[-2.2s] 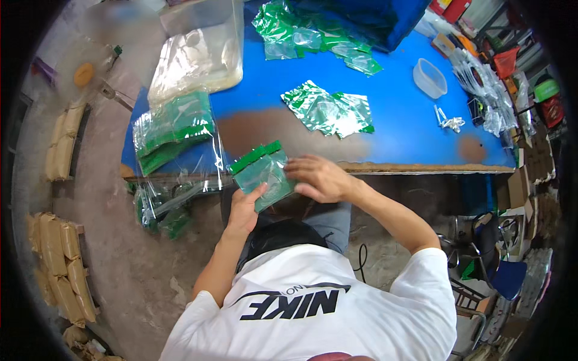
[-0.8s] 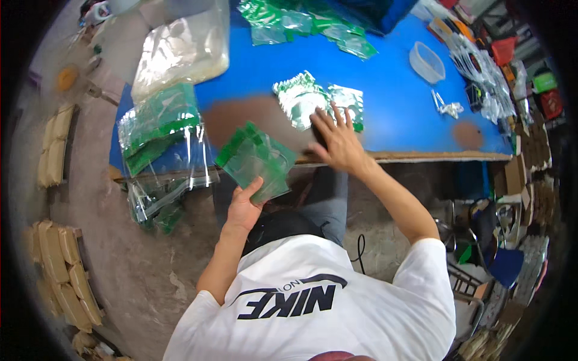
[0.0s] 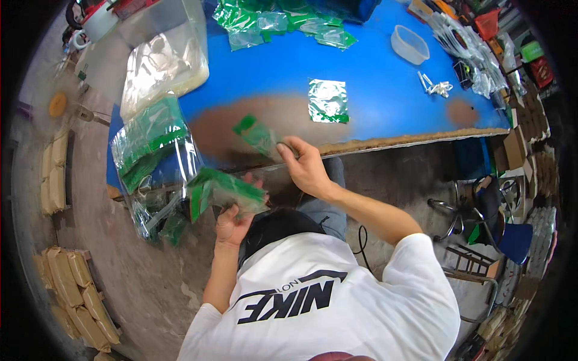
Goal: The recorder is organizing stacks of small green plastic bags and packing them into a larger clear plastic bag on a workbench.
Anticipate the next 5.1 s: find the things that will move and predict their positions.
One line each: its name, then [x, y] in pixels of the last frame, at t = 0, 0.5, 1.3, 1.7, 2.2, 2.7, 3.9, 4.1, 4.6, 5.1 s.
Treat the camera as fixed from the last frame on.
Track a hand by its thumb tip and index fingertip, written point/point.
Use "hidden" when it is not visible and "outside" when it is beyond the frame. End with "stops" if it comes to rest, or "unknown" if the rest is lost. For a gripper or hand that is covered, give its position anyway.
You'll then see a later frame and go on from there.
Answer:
stack of small green plastic bags: [226, 192] [237, 181] [250, 195] [251, 181] [242, 188] [229, 186] [227, 173] [236, 170] [248, 169] [252, 171]
small green plastic bag: [328, 101] [277, 131] hidden hidden hidden hidden hidden hidden hidden hidden
bunch of loose green plastic bags: [321, 29] [321, 29] [311, 31] [309, 72] [310, 80] stops
left hand: [238, 205]/[238, 179] [244, 200]/[240, 183] [249, 218]/[247, 195] [254, 204]/[251, 185] [249, 208]/[250, 186] [237, 207]/[233, 189] [233, 198]/[227, 182] [241, 196]/[235, 179] [249, 196]/[251, 181] [251, 196]/[253, 181]
right hand: [276, 157]/[275, 152] [277, 149]/[285, 141] [297, 37]/[310, 24] [295, 94]/[305, 64] [286, 155]/[286, 153] [246, 152]/[249, 135] [253, 150]/[263, 149] [271, 141]/[280, 138] [315, 132]/[331, 109] [315, 132]/[325, 113]

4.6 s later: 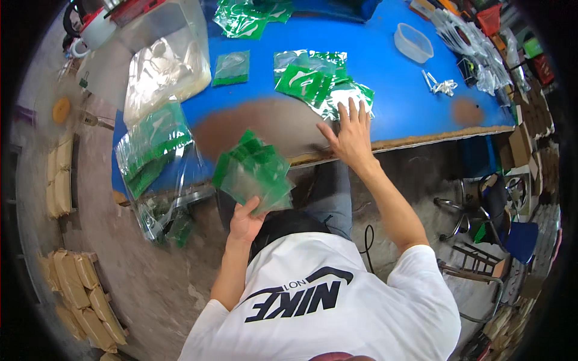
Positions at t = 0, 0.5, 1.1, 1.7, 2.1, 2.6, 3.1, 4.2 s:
stack of small green plastic bags: [252, 172] [256, 175] [265, 181] [273, 187] [243, 185] [246, 182] [238, 193] [241, 186]
small green plastic bag: [231, 68] [231, 68] [231, 68] [231, 68] [231, 68] [231, 68] [231, 68] [224, 96]
left hand: [254, 200]/[256, 184] [256, 199]/[258, 185] [258, 205]/[261, 188] [262, 212]/[264, 184] [241, 217]/[242, 192] [249, 208]/[241, 184] [237, 222]/[235, 197] [238, 212]/[242, 194]
right hand: [318, 134]/[334, 111] [318, 134]/[328, 116] [342, 146]/[350, 115] [308, 158]/[306, 156] [293, 155]/[306, 130] [268, 157]/[255, 146] [271, 158]/[274, 130] [235, 93]/[238, 85]

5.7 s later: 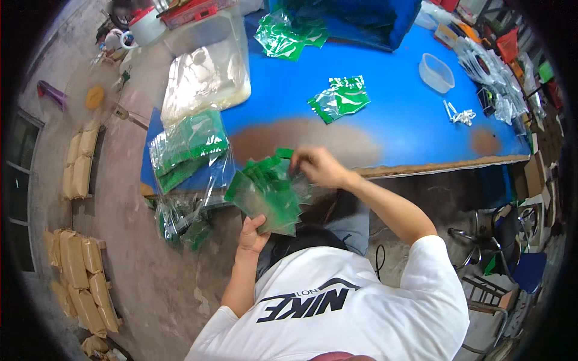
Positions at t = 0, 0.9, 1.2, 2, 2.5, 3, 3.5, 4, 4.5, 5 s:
stack of small green plastic bags: [265, 194] [272, 182] [264, 189] [267, 193] [258, 189] [264, 203] [262, 200] [261, 197] [272, 197] [275, 190]
pile of loose green plastic bags: [288, 35] [288, 35] [288, 35] [288, 35] [288, 35] [291, 39] [308, 67] [320, 105] stops
left hand: [262, 217]/[263, 199] [259, 209]/[276, 193] [256, 217]/[267, 201] [277, 206]/[269, 194] [280, 210]/[270, 195] [279, 224]/[263, 205] [273, 222]/[257, 199] [265, 217]/[262, 199] [272, 219]/[270, 200] [269, 212]/[275, 196]
right hand: [301, 165]/[296, 166] [305, 182]/[304, 159] [302, 171]/[296, 154] [315, 186]/[303, 167] [285, 218]/[273, 194] [275, 37]/[289, 19] [291, 87]/[299, 67] [328, 188]/[328, 151] [334, 130]/[341, 114] [361, 138]/[361, 130]

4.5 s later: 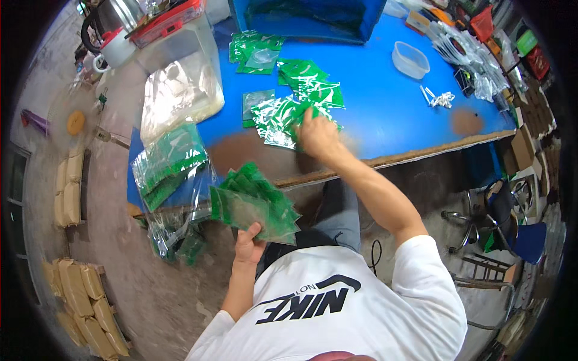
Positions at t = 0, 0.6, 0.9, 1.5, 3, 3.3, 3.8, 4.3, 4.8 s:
stack of small green plastic bags: [255, 204] [257, 197] [259, 196] [260, 194] [263, 134] [258, 139] [262, 133] [251, 153] [260, 188]
left hand: [257, 225]/[254, 207] [254, 219]/[258, 202] [253, 220]/[260, 202] [252, 219]/[255, 201] [271, 169]/[246, 133] [268, 165]/[240, 125] [273, 164]/[236, 120] [268, 180]/[253, 150] [254, 198]/[249, 162]
right hand: [309, 129]/[314, 112] [335, 134]/[334, 126] [331, 130]/[332, 126] [301, 164]/[294, 182] [275, 165]/[274, 121] [268, 166]/[271, 123] [271, 164]/[272, 121] [273, 181]/[275, 142] [284, 180]/[258, 190]

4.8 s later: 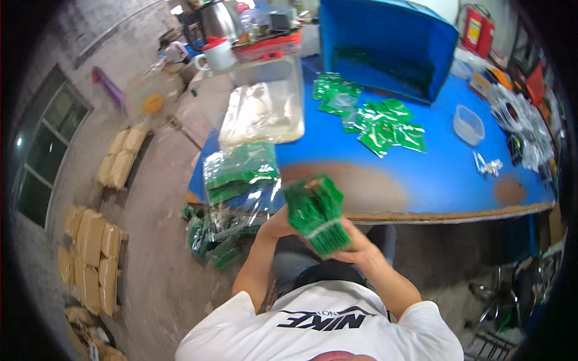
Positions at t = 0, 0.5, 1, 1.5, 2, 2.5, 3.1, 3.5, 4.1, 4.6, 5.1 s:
stack of small green plastic bags: [317, 215] [334, 200] [351, 177] [361, 176] [363, 168] [310, 205] [288, 183] [276, 171] hidden hidden hidden
large clear plastic bag of green bags: [241, 176] [241, 176] [242, 175] [242, 178] [259, 182] [252, 183] [265, 180] [270, 185] [302, 185] [310, 189] [312, 190]
left hand: [309, 222]/[313, 190] [321, 207]/[298, 177] [257, 218]/[247, 193] [248, 210]/[248, 205] [299, 185]/[295, 181] [286, 171]/[280, 166] [317, 160]/[312, 157] [238, 161]/[245, 158] [276, 174]/[281, 157] [294, 196]/[286, 168] [299, 197]/[291, 166]
right hand: [341, 213]/[315, 216] [336, 216]/[356, 168] [350, 196]/[379, 163] [362, 193]/[390, 162] [363, 182]/[390, 155] [312, 197]/[312, 191] [281, 166]/[280, 164] [278, 166]/[293, 161] [311, 188]/[327, 174] [308, 217]/[328, 181] [323, 222]/[320, 220]

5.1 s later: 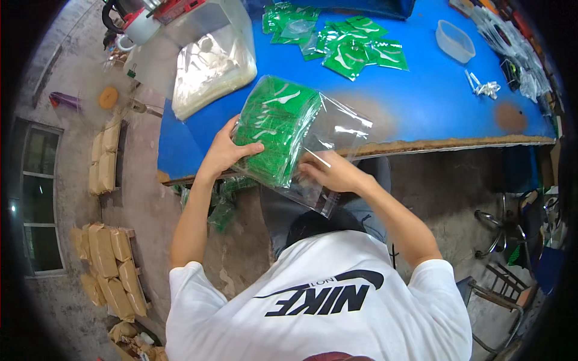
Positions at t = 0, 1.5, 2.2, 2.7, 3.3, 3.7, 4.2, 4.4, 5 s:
large clear plastic bag of green bags: [281, 132] [283, 115] [283, 116] [287, 120] [289, 117] [287, 116] [256, 82] [270, 107] [262, 97]
left hand: [266, 145]/[251, 111] [273, 196]/[266, 194] [262, 207]/[252, 199] [249, 109]/[233, 102] [224, 136]/[223, 132] [250, 182]/[256, 175] [160, 75]/[169, 72] [183, 95]/[192, 93] [181, 93]/[192, 100]
right hand: [299, 167]/[296, 165] [260, 168]/[252, 162] [272, 207]/[276, 200] [327, 213]/[327, 207] [382, 154]/[375, 143] [367, 153]/[358, 147] [346, 5]/[348, 5] [337, 40]/[338, 42] [329, 38]/[330, 49]

